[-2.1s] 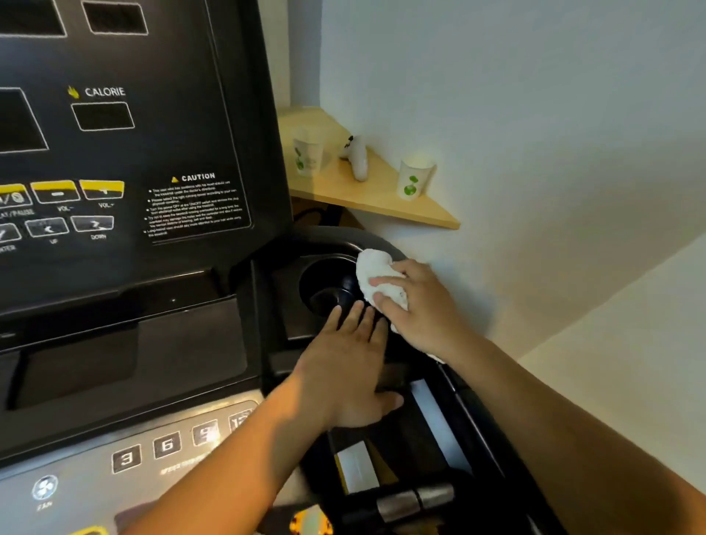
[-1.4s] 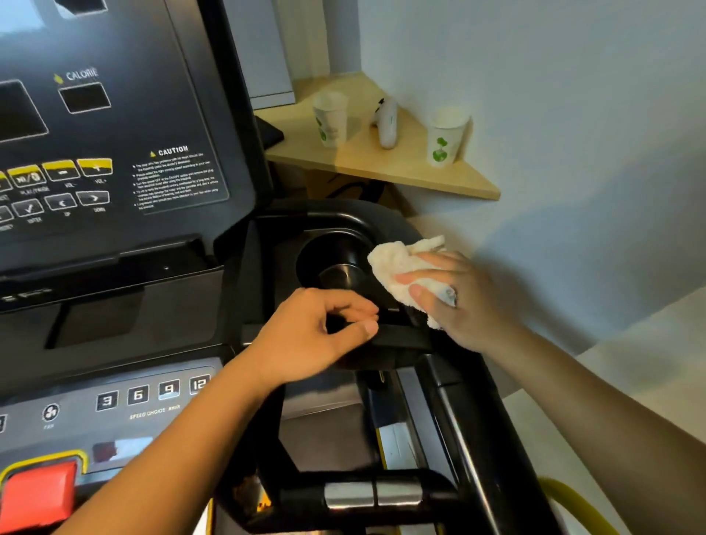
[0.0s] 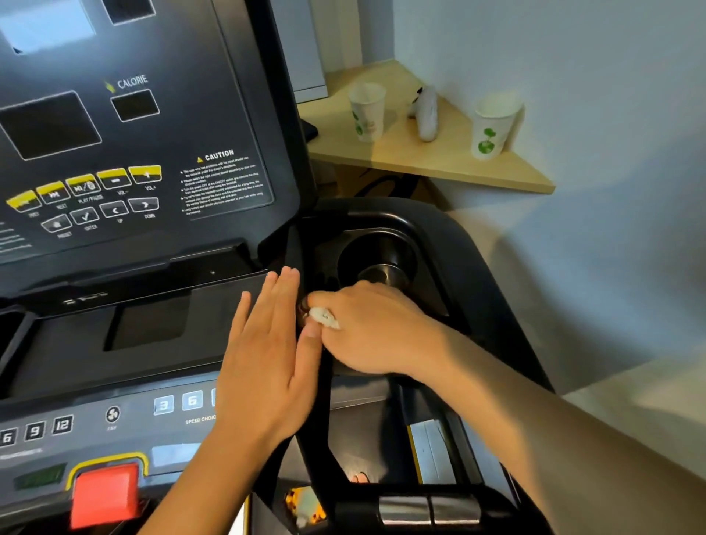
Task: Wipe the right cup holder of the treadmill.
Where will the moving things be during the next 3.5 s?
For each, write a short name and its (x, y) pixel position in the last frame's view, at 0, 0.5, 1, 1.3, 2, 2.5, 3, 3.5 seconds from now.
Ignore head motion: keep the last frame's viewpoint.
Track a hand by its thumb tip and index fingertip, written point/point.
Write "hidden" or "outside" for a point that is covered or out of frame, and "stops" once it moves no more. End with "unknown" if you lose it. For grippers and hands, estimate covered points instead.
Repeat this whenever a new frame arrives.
white cleaning cloth: (324, 318) (390, 310) (425, 278) (461, 246) (498, 253) (461, 221) (415, 205) (385, 213)
left hand: (315, 316)/(300, 269) (355, 339)/(323, 309) (416, 327)/(388, 284) (432, 322)/(403, 271) (452, 316)/(461, 254) (460, 316)/(468, 256) (434, 291)/(419, 250) (369, 276)/(358, 204)
right hand: (318, 315)/(315, 324) (387, 343)/(381, 313) (434, 308)/(413, 282) (457, 270)/(442, 243) (492, 288)/(471, 245) (466, 231)/(470, 185) (421, 214)/(418, 183) (393, 227)/(377, 197)

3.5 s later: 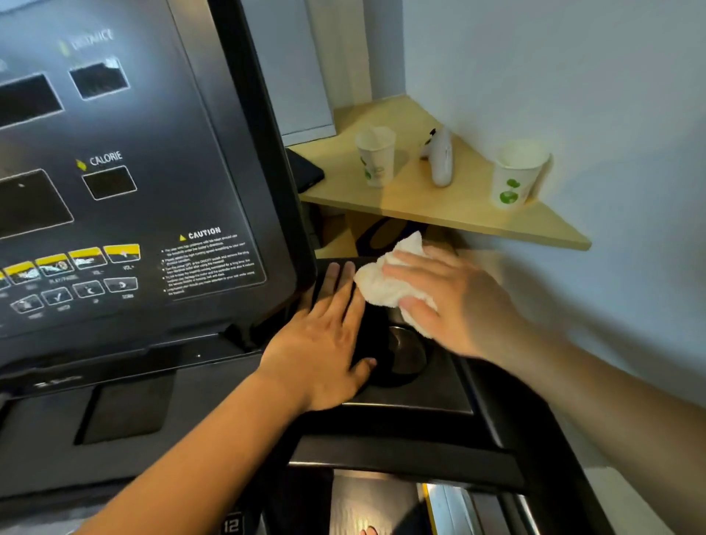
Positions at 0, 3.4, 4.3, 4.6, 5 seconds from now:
white cleaning cloth: (395, 281) (461, 274) (473, 302) (492, 331) (487, 348)
left hand: (377, 353)/(365, 270) (392, 365)/(394, 288) (502, 440)/(444, 331) (502, 440)/(460, 328) (506, 441)/(475, 333)
right hand: (405, 298)/(386, 262) (458, 253)/(447, 265) (473, 286)/(478, 293) (478, 344)/(501, 305) (499, 326)/(522, 303)

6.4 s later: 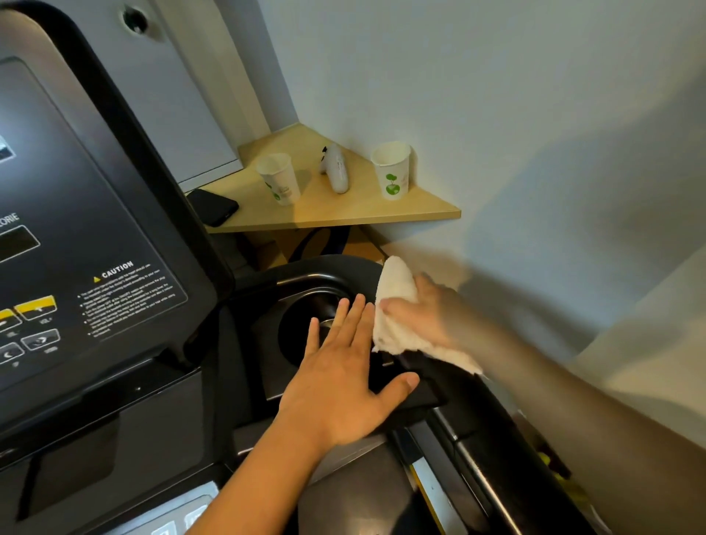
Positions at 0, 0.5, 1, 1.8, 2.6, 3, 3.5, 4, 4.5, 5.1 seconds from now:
white cleaning cloth: (397, 309) (418, 306) (446, 317) (388, 310) (402, 309) (401, 307) (404, 302) (397, 294) (433, 346) (424, 302)
left hand: (413, 371)/(373, 295) (412, 372)/(373, 297) (413, 371)/(373, 296) (381, 366)/(372, 319) (378, 366)/(377, 321) (373, 360)/(366, 325) (369, 370)/(365, 331) (374, 367)/(368, 325) (377, 366)/(368, 327) (380, 365)/(369, 326)
right hand: (384, 301)/(404, 291) (412, 281)/(418, 282) (452, 320)/(439, 327) (387, 307)/(364, 280) (394, 351)/(381, 306) (382, 350)/(374, 310) (413, 294)/(400, 265) (403, 287)/(393, 252) (435, 386)/(408, 330) (439, 318)/(429, 309)

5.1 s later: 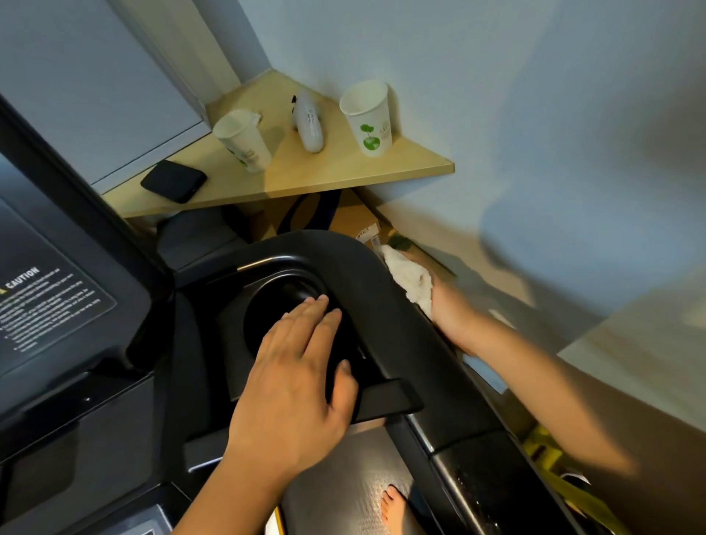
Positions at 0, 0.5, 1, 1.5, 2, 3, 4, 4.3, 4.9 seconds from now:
white cleaning cloth: (410, 278) (406, 276) (369, 275) (300, 249) (320, 258) (419, 422) outside (459, 461) (469, 476)
left hand: (346, 364)/(338, 315) (354, 366)/(351, 312) (352, 364)/(353, 308) (340, 362)/(335, 323) (318, 386)/(302, 338) (338, 438)/(323, 382) outside/(411, 515) outside outside/(417, 528)
right hand: (426, 296)/(417, 284) (402, 260)/(382, 264) (364, 265)/(358, 229) (294, 267)/(274, 232) (305, 275)/(311, 230) (418, 482)/(378, 408) outside (426, 501)/(402, 441) (455, 522)/(430, 452)

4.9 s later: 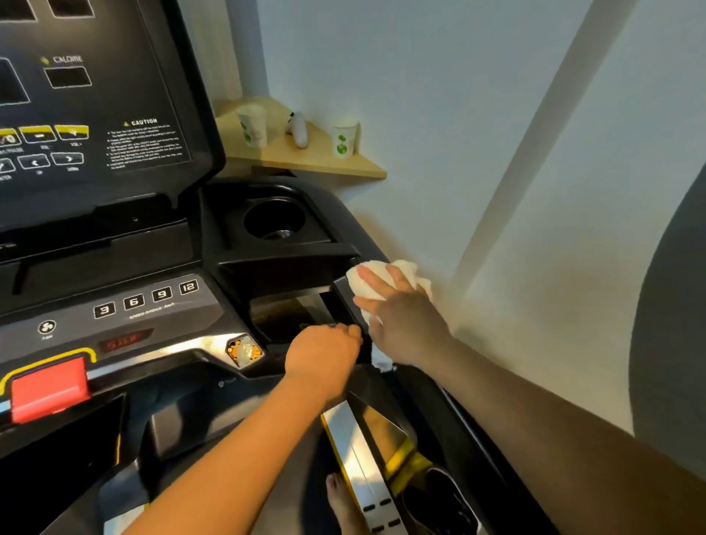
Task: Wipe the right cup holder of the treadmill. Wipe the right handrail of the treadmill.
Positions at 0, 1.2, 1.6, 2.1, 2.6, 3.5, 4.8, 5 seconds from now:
white cleaning cloth: (381, 292) (343, 330) (313, 355) (326, 349) (340, 338) (343, 280) (336, 293) (373, 304)
left hand: (338, 355)/(348, 326) (300, 380)/(294, 337) (277, 368)/(266, 331) (297, 348)/(289, 312) (296, 343)/(289, 304) (329, 343)/(336, 339) (340, 338)/(345, 349) (346, 337)/(348, 345)
right hand: (371, 316)/(361, 286) (297, 342)/(290, 327) (312, 355)/(303, 336) (329, 385)/(322, 331) (320, 378)/(312, 323) (335, 319)/(328, 299) (356, 329)/(355, 320) (391, 346)/(377, 323)

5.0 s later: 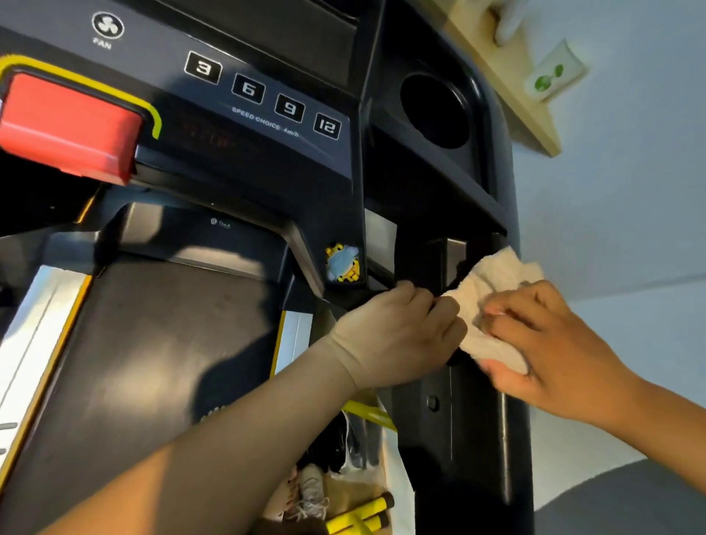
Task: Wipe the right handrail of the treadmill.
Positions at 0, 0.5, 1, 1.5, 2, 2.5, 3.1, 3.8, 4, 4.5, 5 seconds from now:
white cleaning cloth: (491, 303) (497, 334) (524, 308) (530, 320) (492, 309) (461, 282) (513, 239) (538, 272) (539, 297) (532, 294) (546, 300)
left hand: (448, 321)/(434, 326) (452, 348)/(430, 303) (491, 316)/(482, 249) (526, 251)/(525, 198) (529, 250)/(529, 216) (527, 249)/(534, 214) (529, 244)/(532, 209) (529, 225)/(528, 208) stops
right hand: (480, 363)/(477, 324) (489, 350)/(490, 339) (532, 327)/(527, 297) (545, 322)/(518, 320) (497, 312)/(486, 317) (468, 276)/(452, 265) (525, 245)/(502, 230) (535, 285)/(538, 242) (543, 297)/(532, 259) (535, 307)/(524, 274) (551, 311)/(545, 271)

